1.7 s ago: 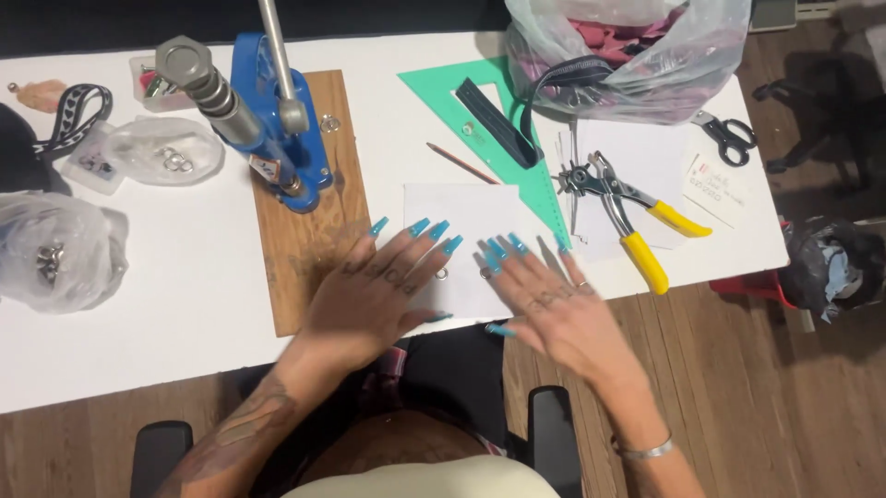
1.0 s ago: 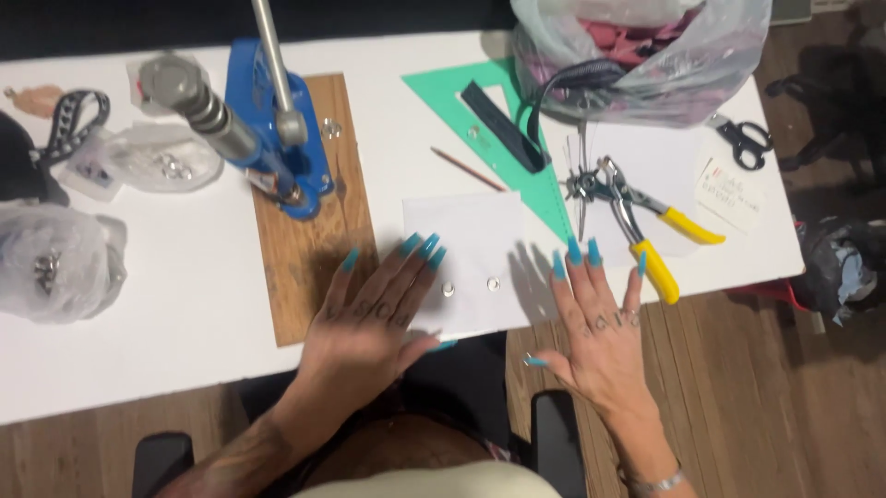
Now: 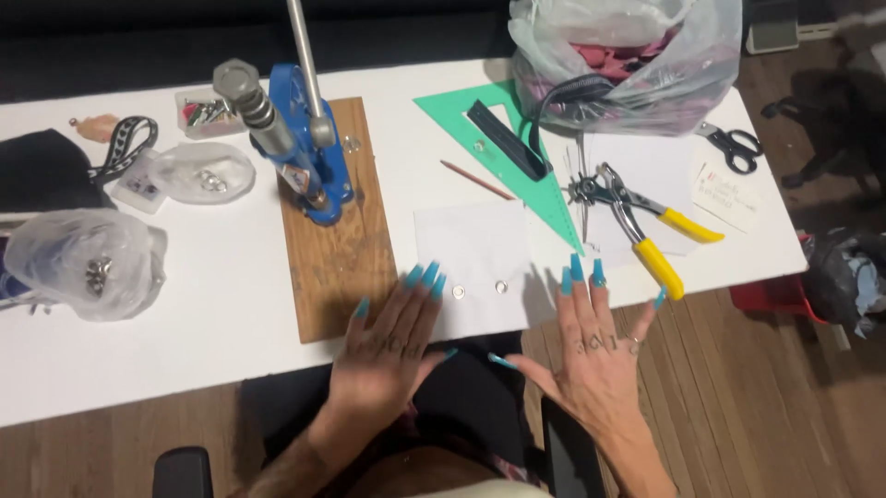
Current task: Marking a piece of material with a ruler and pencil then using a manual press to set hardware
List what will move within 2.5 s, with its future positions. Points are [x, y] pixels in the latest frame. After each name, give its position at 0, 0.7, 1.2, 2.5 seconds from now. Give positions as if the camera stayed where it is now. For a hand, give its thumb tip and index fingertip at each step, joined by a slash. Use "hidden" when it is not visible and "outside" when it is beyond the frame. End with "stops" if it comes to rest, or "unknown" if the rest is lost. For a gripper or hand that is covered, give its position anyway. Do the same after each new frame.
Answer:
white square with metal eyelets: [472, 268] [488, 361] [474, 382] outside
left hand: [447, 350]/[435, 300] [423, 357]/[436, 356] [403, 378]/[413, 368] outside
right hand: [507, 360]/[565, 287] [547, 362]/[564, 320] [537, 368]/[546, 344] outside

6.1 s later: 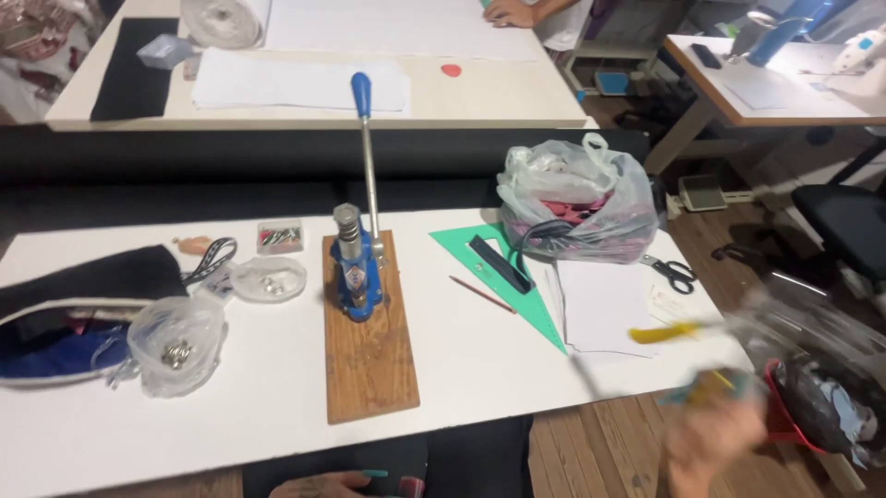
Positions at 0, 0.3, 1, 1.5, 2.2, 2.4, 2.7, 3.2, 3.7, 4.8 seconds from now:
white square with metal eyelets: hidden hidden [375, 340] [389, 362] [506, 427] [577, 387] [529, 309] [422, 216] stops
yellow-handled punch pliers: [734, 346] [739, 388] [602, 321] [609, 323] [609, 323] [609, 323] [609, 323] [609, 323] [609, 323] [653, 350]
right hand: [714, 367]/[703, 366] [697, 357]/[687, 366] [592, 336]/[620, 346] outside/[530, 406] [542, 414]/[539, 427] [594, 376]/[588, 398] [554, 288]/[547, 318] [534, 314]/[534, 305] [660, 308]/[682, 287] [688, 352]/[698, 371]

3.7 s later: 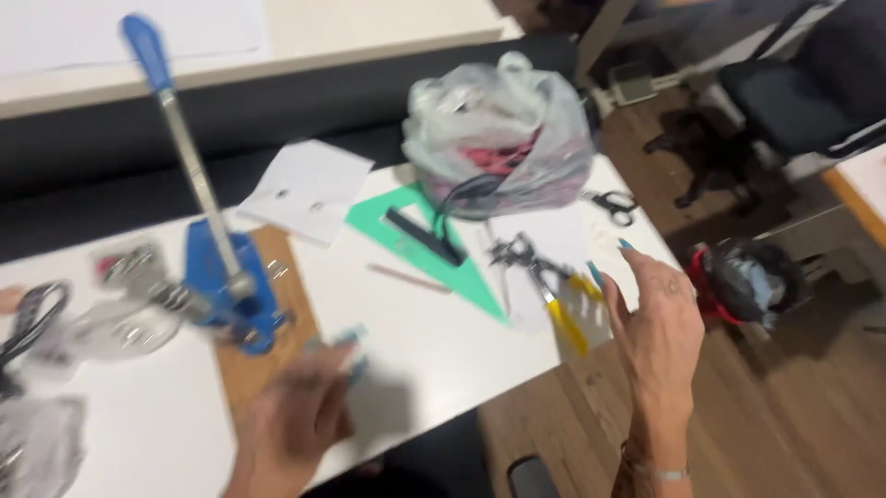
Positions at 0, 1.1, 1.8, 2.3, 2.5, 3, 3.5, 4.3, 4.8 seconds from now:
yellow-handled punch pliers: [547, 279] [594, 305] [635, 264] [625, 267] stops
plain white square sheet: hidden [560, 280] [571, 272] [566, 301] [498, 350] [568, 324] [432, 393] [392, 408] [405, 385]
green triangle ruler: [426, 245] [426, 245] [426, 245] [426, 245] [426, 245] [426, 245] [426, 245] [427, 246] [455, 297]
blue hand press on wooden board: [246, 311] [246, 311] [246, 311] [246, 311] [246, 311] [246, 311] [235, 320] stops
left hand: [335, 406]/[352, 343] [540, 328]/[537, 287] [555, 321]/[555, 285] [527, 347]/[522, 302] [492, 408]/[459, 368] [401, 433]/[389, 364] [321, 421]/[319, 369] [411, 487]/[422, 438] [412, 426]/[417, 377]
right hand: [602, 283]/[625, 254] [633, 309]/[643, 324] [669, 272]/[677, 298] [645, 280]/[672, 289] [615, 315]/[586, 313] [594, 312]/[597, 296] [464, 351]/[450, 345] [484, 414]/[493, 344] [548, 395]/[527, 380]

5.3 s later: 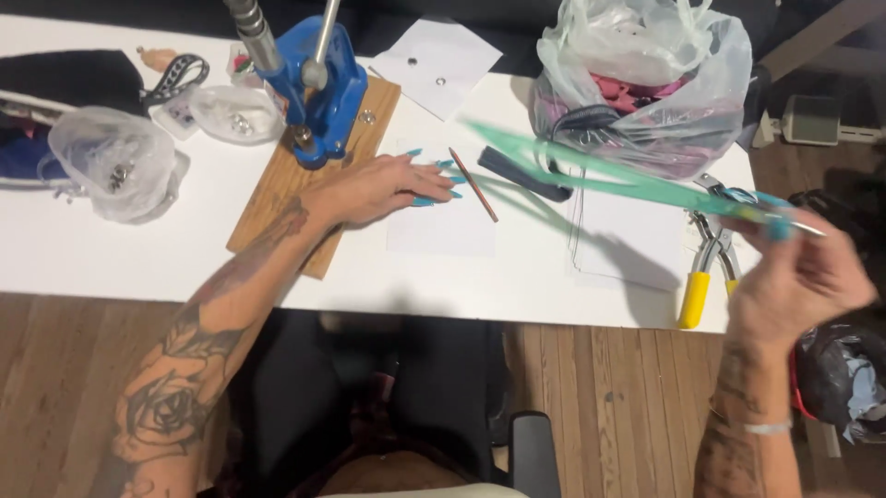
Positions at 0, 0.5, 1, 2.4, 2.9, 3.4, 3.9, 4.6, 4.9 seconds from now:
green triangle ruler: [609, 173] [448, 336] [477, 340] [440, 291] [412, 291] [427, 288] stops
brown pencil: [473, 184] [473, 184] [473, 184] [466, 170] [554, 180] [585, 202] [542, 222] stops
left hand: [415, 197]/[453, 197] [267, 340]/[365, 273] [386, 408]/[417, 392] [404, 321]/[427, 291] [392, 328]/[407, 294] [387, 318]/[418, 288] [403, 310]/[420, 288] [392, 311]/[408, 283] [413, 313]/[404, 289]
right hand: [782, 217]/[778, 215] [620, 321]/[620, 314] [633, 332]/[606, 305] [464, 180]/[478, 179] [546, 196]/[541, 214] [571, 216]/[572, 235] [518, 224]/[515, 237] [523, 231]/[516, 241] [517, 231]/[512, 242]

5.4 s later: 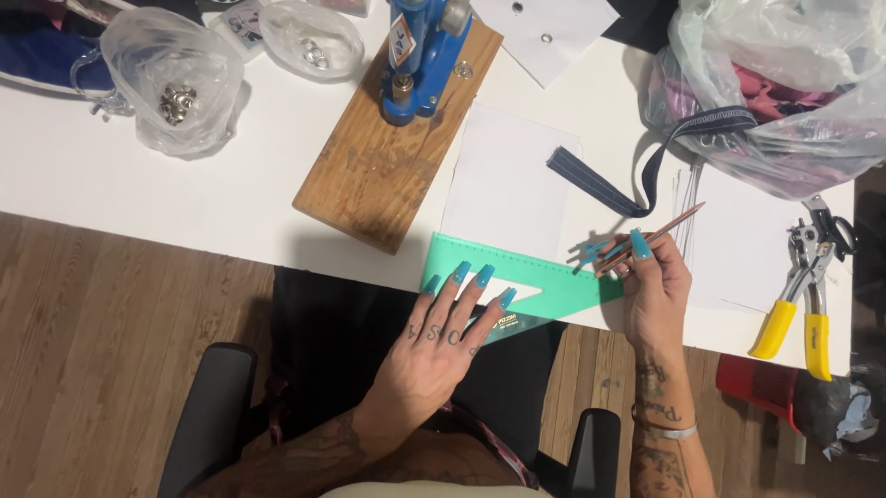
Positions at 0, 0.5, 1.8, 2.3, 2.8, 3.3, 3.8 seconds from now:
brown pencil: [649, 239] [658, 243] [666, 244] [667, 243] [626, 211] [611, 192] [676, 219]
right hand: [637, 248]/[628, 256] [647, 247]/[637, 256] [655, 247]/[642, 253] [654, 247]/[642, 255] [596, 220]/[595, 219] [594, 202]/[588, 197] [670, 203]/[647, 182]

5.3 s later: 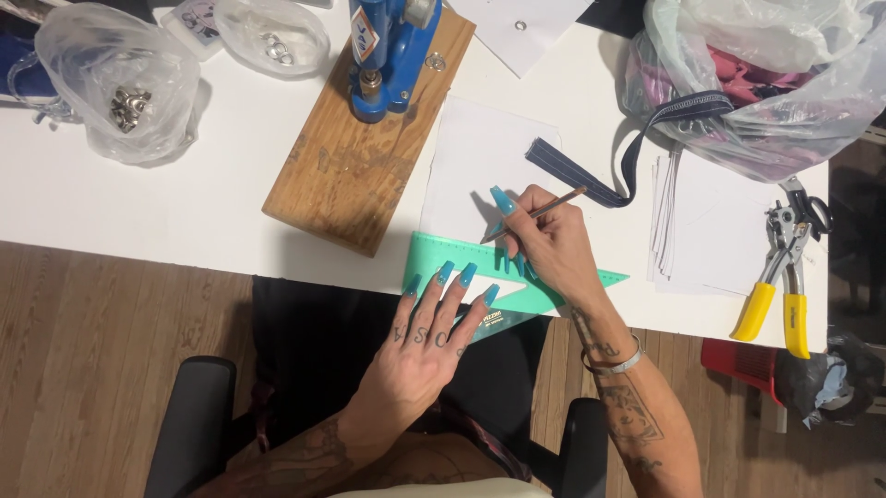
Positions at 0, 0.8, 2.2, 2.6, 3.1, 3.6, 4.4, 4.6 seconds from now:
brown pencil: [534, 213] [534, 213] [563, 223] [562, 223] [561, 224] [566, 224] [525, 220] [525, 220]
right hand: [502, 199]/[511, 242] [504, 199]/[511, 236] [535, 209]/[536, 250] [533, 208]/[536, 251] [533, 209]/[535, 252] [538, 216]/[539, 252] [504, 205]/[502, 234] [500, 204]/[499, 240]

